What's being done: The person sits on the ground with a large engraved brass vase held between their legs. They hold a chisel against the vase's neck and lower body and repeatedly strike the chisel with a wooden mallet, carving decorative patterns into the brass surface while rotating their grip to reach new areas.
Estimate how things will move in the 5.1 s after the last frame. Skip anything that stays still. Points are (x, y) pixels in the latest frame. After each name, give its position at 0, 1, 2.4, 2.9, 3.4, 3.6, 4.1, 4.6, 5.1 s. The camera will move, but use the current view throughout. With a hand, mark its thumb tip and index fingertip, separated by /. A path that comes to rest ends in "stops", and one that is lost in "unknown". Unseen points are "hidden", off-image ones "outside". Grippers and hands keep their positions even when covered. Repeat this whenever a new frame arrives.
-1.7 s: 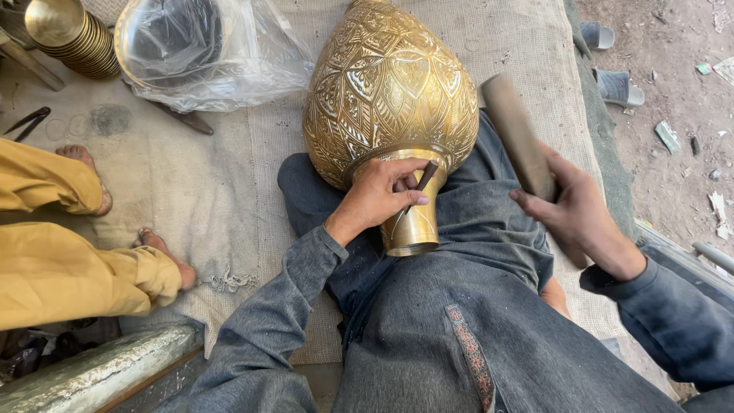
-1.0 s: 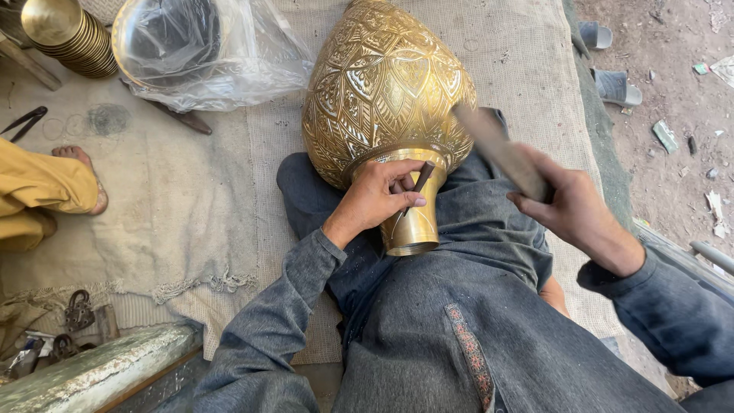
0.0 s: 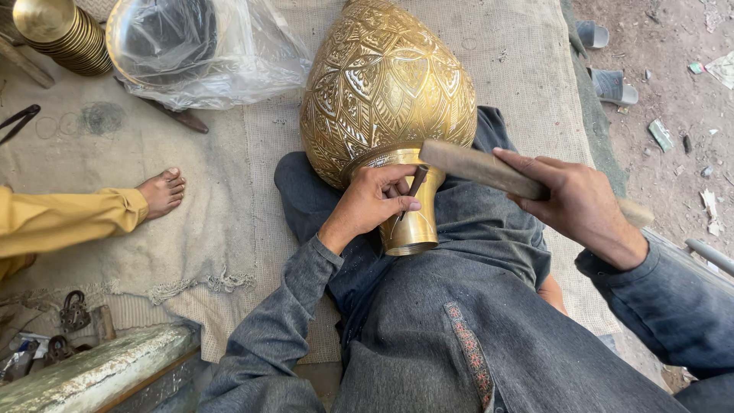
small metal chisel: (413, 192) (454, 209) (500, 237) (492, 255) (476, 288) (470, 294) (450, 269) (428, 257) (410, 237)
wooden mallet stick: (532, 185) (609, 188) (724, 211) (725, 218) (709, 230) outside (652, 207) (600, 177) (535, 171)
left hand: (419, 206)/(421, 171) (464, 223)/(460, 184) (510, 251)/(507, 209) (506, 266)/(497, 228) (495, 298)/(476, 259) (488, 303)/(469, 267) (469, 268)/(440, 247) (444, 254)/(415, 230) (426, 235)/(397, 214)
right hand: (505, 206)/(495, 153) (566, 215)/(563, 148) (656, 244)/(628, 175) (657, 252)/(640, 186) (640, 268)/(593, 207) (639, 290)/(594, 231) (611, 236)/(580, 171) (514, 202)/(474, 171) (478, 192)/(442, 169)

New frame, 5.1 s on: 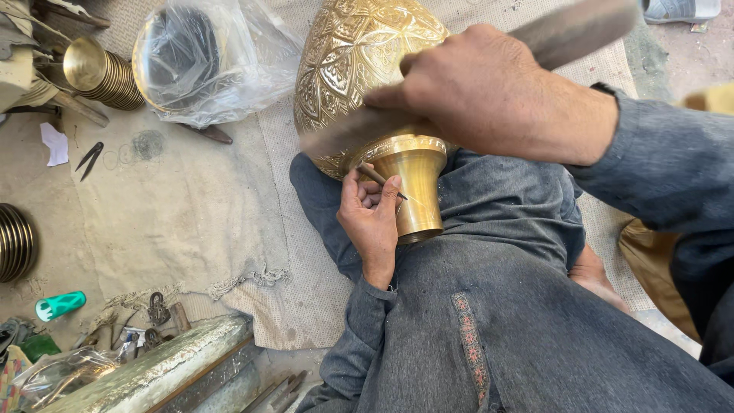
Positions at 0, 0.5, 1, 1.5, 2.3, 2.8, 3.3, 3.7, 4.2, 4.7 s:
small metal chisel: (382, 181) (375, 180) (369, 184) (363, 189) (354, 201) (351, 205) (349, 206) (348, 208) stops
wooden mallet stick: (470, 80) (451, 92) (433, 110) (422, 125) (439, 152) (434, 163) (431, 165) (404, 156) (427, 164) (416, 168)
left hand: (396, 177)/(368, 161) (389, 177)/(364, 163) (382, 181)/(357, 166) (374, 187)/(353, 172) (366, 199)/(344, 182) (363, 205)/(343, 189) (362, 207)/(343, 192) (357, 209)/(340, 192) (358, 212)/(339, 193) (358, 216)/(338, 196)
right hand: (414, 116)/(369, 98) (411, 124)/(375, 104) (405, 140)/(376, 113) (401, 153)/(370, 121) (395, 167)/(362, 134) (396, 178)/(358, 144) (398, 182)/(363, 146) (393, 179)/(364, 132) (398, 191)/(368, 156) (391, 195)/(371, 159)

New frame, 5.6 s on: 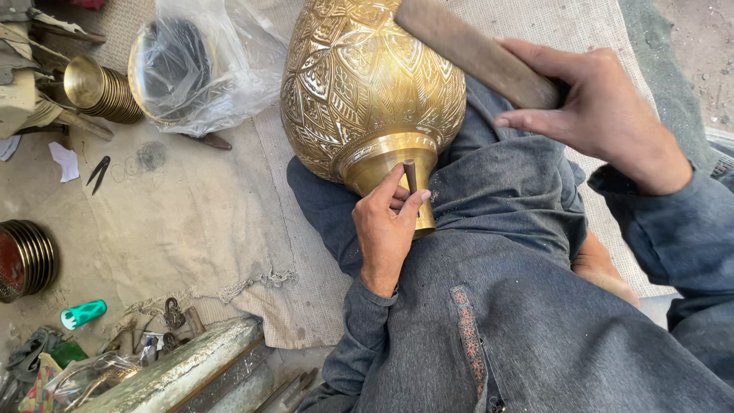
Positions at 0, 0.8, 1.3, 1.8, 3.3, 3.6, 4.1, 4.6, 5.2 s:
small metal chisel: (413, 187) (324, 189) (328, 220) (293, 195) (267, 164) (284, 171) (289, 160) (298, 159) (318, 145)
wooden mallet stick: (539, 92) (537, 133) (497, 175) (443, 140) (412, 132) (413, 137) (309, 62) (298, 40) (406, 65)
left hand: (427, 192)/(405, 163) (338, 185)/(315, 168) (331, 213)/(311, 203) (297, 192)/(282, 181) (275, 161)/(269, 152) (292, 167)/(283, 160) (296, 155)/(277, 142) (306, 153)/(286, 142) (327, 151)/(315, 121)
right hand: (502, 129)/(498, 45) (510, 163)/(507, 99) (475, 173)/(488, 149) (426, 143)/(437, 122) (379, 150)/(391, 133) (385, 159)/(392, 127) (321, 92)/(261, 36) (284, 68)/(244, 53) (383, 111)/(345, 60)

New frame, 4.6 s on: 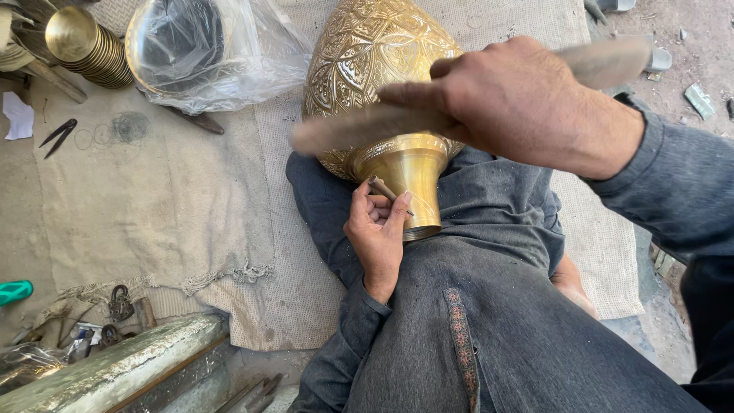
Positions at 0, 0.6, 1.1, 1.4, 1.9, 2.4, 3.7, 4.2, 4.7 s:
small metal chisel: (392, 197) (412, 185) (423, 190) (421, 191) (395, 193) (387, 195) (408, 177) (413, 182) (418, 190)
wooden mallet stick: (470, 98) (554, 135) (544, 181) (547, 177) (542, 119) (490, 101) (527, 104) (533, 157) (512, 191)
left hand: (405, 194)/(379, 178) (423, 194)/(411, 160) (428, 201)/(435, 169) (427, 203)/(429, 168) (408, 190)/(389, 167) (400, 192)/(374, 176) (419, 185)/(403, 153) (418, 193)/(422, 157) (420, 203)/(433, 171)
right hand: (443, 121)/(397, 96) (510, 171)/(481, 115) (516, 203)/(527, 147) (517, 199)/(513, 149) (505, 150)/(472, 106) (451, 141)/(403, 90) (501, 152)/(484, 93) (504, 182)/(518, 135) (491, 206)/(504, 165)

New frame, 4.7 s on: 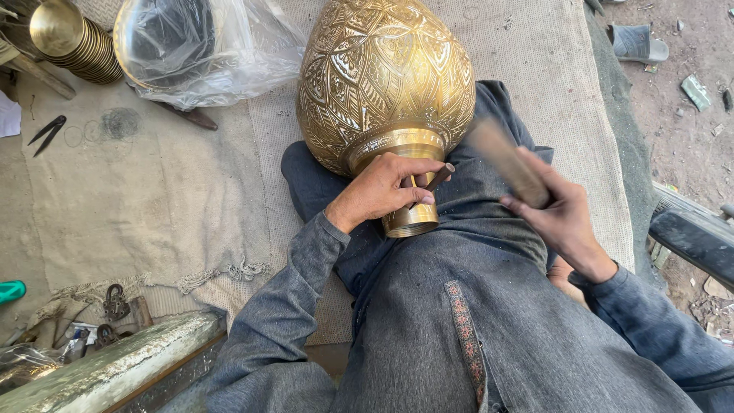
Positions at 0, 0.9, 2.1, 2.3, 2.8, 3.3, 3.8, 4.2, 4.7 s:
small metal chisel: (430, 187) (408, 179) (415, 164) (415, 165) (415, 164) (416, 164) (416, 167) (417, 169) (388, 168)
wooden mallet stick: (529, 187) (555, 130) (537, 131) (549, 140) (542, 127) (543, 116) (540, 102) (554, 124) (543, 100)
left hand: (433, 200)/(446, 166) (419, 190)/(410, 156) (423, 174)/(416, 137) (424, 175)/(416, 137) (426, 174)/(417, 138) (426, 174)/(417, 138) (427, 176)/(417, 138) (428, 177)/(416, 141) (400, 166)/(376, 146)
right hand: (505, 203)/(520, 160) (507, 158)/(492, 108) (510, 158)/(511, 95) (509, 163)/(503, 112) (514, 154)/(510, 102) (518, 152)/(508, 96) (519, 143)/(514, 88) (516, 155)/(506, 101) (504, 129)/(488, 62)

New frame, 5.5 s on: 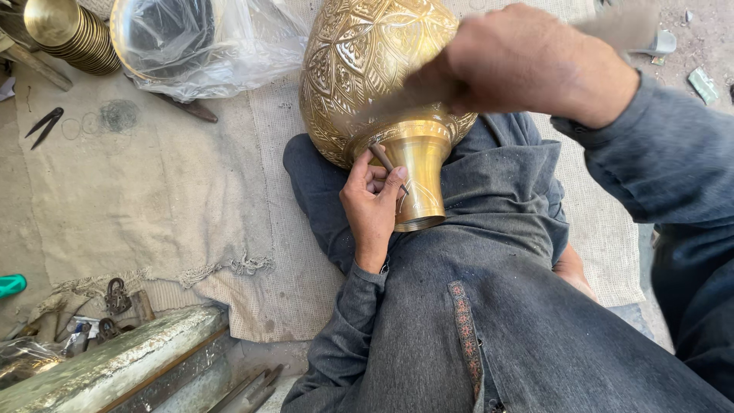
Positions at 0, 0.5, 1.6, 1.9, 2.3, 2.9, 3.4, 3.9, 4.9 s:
small metal chisel: (390, 169) (397, 172) (403, 176) (402, 178) (413, 165) (441, 180) stops
wooden mallet stick: (499, 69) (520, 76) (497, 53) (536, 85) (524, 147) (536, 181) (546, 186) (563, 176) (552, 192)
left hand: (403, 169)/(382, 145) (407, 171)/(384, 147) (416, 177)/(388, 149) (414, 181)/(389, 152) (420, 174)/(411, 137) (446, 198)/(456, 157) (444, 200)/(457, 161) (444, 201)/(458, 164) (444, 190)/(449, 153)
right hand: (445, 104)/(404, 61) (466, 107)/(453, 85) (479, 104)/(449, 58) (493, 117)/(465, 61) (500, 167)/(503, 127) (510, 197)/(524, 156) (525, 201)/(532, 177) (536, 189)/(551, 161) (530, 209)/(536, 162)

